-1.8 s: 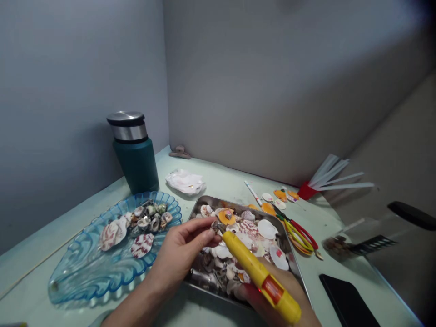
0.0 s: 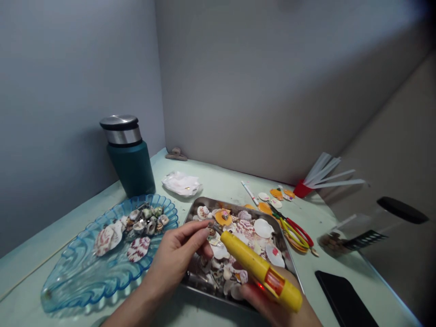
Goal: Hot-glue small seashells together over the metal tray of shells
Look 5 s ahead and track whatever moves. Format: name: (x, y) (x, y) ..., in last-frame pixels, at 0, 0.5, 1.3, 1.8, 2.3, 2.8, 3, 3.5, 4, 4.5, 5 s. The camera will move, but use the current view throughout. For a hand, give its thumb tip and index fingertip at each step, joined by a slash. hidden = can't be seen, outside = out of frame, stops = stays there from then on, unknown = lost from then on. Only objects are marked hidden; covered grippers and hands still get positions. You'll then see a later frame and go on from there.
yellow hot glue gun: (260, 269) (264, 260) (265, 253) (264, 259) (263, 268) (263, 266) (263, 266) (264, 268) (265, 268) (265, 266) (265, 262)
left hand: (210, 228)/(213, 221) (211, 232)/(215, 223) (212, 233)/(216, 227) (212, 232)/(217, 226) (210, 230)/(214, 223) (211, 231)/(214, 225) (211, 230)/(214, 224) (213, 232)/(215, 225) (214, 237)/(214, 225) (213, 234)/(212, 225) (212, 234)/(215, 225)
right hand: (241, 283)/(238, 265) (248, 280)/(240, 272) (254, 271)/(241, 275) (249, 279)/(240, 274) (246, 289)/(243, 266) (245, 281)/(239, 266) (246, 283)/(239, 266) (246, 287)/(241, 269) (246, 286)/(239, 266) (247, 283)/(239, 264) (249, 281)/(241, 271)

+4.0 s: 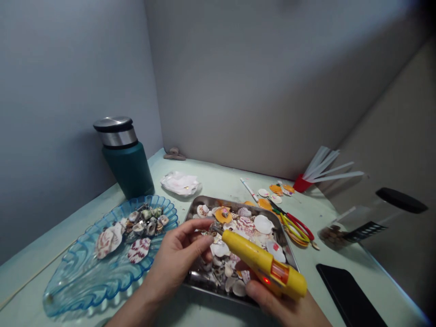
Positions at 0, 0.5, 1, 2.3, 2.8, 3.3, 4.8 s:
yellow hot glue gun: (264, 263) (265, 262) (265, 258) (267, 247) (267, 247) (269, 246) (266, 249)
small gray-brown seashell: (214, 229) (214, 229) (214, 230) (214, 231) (213, 230) (206, 221) (232, 264)
left hand: (213, 236)/(213, 223) (211, 233)/(212, 223) (211, 232)/(214, 223) (213, 235)/(214, 224) (211, 231)/(213, 223) (204, 223)/(209, 218) (232, 268)/(231, 264)
right hand: (246, 283)/(239, 263) (247, 279)/(239, 261) (249, 277)/(242, 267) (261, 261)/(245, 273) (263, 264)/(245, 273) (263, 260)/(246, 264) (240, 264)/(239, 256)

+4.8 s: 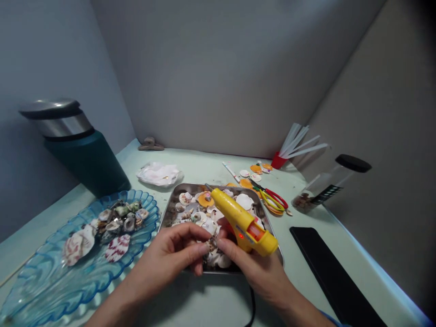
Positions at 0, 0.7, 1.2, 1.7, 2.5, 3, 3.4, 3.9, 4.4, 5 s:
yellow hot glue gun: (243, 223) (247, 220) (258, 211) (258, 211) (259, 211) (259, 216) stops
small gray-brown seashell: (213, 243) (213, 241) (196, 223) (83, 225) hidden hidden hidden hidden hidden hidden
left hand: (211, 246)/(212, 242) (210, 241)/(210, 238) (196, 225)/(194, 221) (76, 223)/(82, 223) (41, 214)/(60, 225) (172, 226)/(183, 221) (178, 213)/(190, 205) (188, 211)/(196, 202) (198, 222)/(200, 214) (192, 217)/(199, 208)
right hand: (220, 241)/(219, 234) (224, 235)/(222, 227) (231, 224)/(233, 213) unknown

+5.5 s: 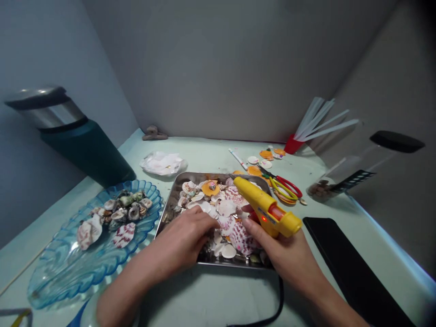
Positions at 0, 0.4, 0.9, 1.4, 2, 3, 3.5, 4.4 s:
yellow hot glue gun: (266, 208) (264, 208) (265, 207) (264, 209) (248, 208) (249, 209) (256, 210) (252, 209)
small gray spiral seashell: hidden hidden hidden hidden (215, 234) (212, 224) (218, 225) (217, 220)
left hand: (206, 232)/(220, 232) (206, 235)/(219, 232) (180, 211)/(186, 211) (195, 222)/(203, 220) (215, 236)/(211, 228) (208, 227)/(218, 221) (213, 228)/(222, 220) (214, 222)/(222, 215)
right hand: (245, 220)/(243, 211) (244, 220)/(242, 212) (245, 219)/(242, 212) (244, 221)/(242, 214) (219, 233)/(222, 215) (217, 226)/(219, 207) (223, 224)/(224, 208) (222, 223)/(224, 209)

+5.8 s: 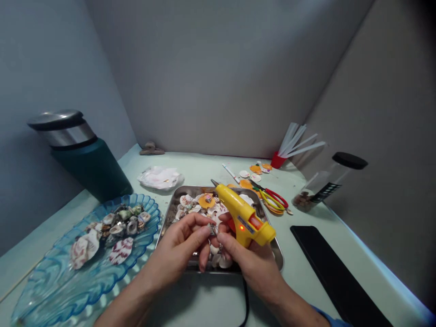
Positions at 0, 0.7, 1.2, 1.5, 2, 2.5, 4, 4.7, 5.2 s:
yellow hot glue gun: (244, 216) (245, 209) (245, 207) (245, 207) (245, 207) (247, 208) (245, 213) (240, 221) (237, 220)
small gray spiral seashell: (213, 230) (213, 233) (200, 219) (202, 221) hidden hidden hidden hidden hidden
left hand: (213, 225)/(215, 230) (213, 226)/(216, 233) (198, 216)/(209, 214) (201, 216)/(211, 216) (179, 231)/(193, 229) (192, 232)/(192, 235) (215, 225)/(211, 224) (216, 223)/(215, 224) (221, 229)/(217, 230)
right hand: (220, 231)/(220, 220) (226, 231)/(221, 224) (225, 224)/(224, 217) (224, 228)/(225, 218) (224, 225)/(224, 215) (224, 225)/(225, 214) (220, 229)/(223, 219) (219, 234)/(222, 225) (221, 232)/(224, 226)

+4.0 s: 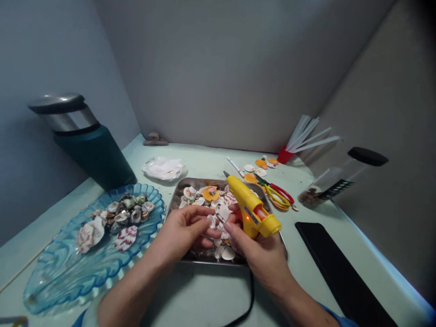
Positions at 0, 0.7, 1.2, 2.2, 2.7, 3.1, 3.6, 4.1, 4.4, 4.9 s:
yellow hot glue gun: (252, 207) (246, 215) (242, 213) (246, 219) (228, 236) (232, 232) stops
small whitish seashell: (219, 219) (218, 218) (220, 221) (200, 204) (191, 197) (193, 196) (195, 195) stops
left hand: (220, 218)/(216, 216) (221, 216)/(219, 217) (227, 222)/(221, 223) (205, 203)/(202, 202) (190, 194)/(194, 190) (194, 195)/(198, 191) (195, 198)/(195, 194) (195, 198)/(196, 194) (197, 198)/(197, 194) (199, 202)/(198, 195)
right hand: (226, 221)/(228, 212) (224, 227)/(227, 218) (226, 225)/(228, 219) (226, 232)/(226, 222) (220, 243)/(213, 234) stops

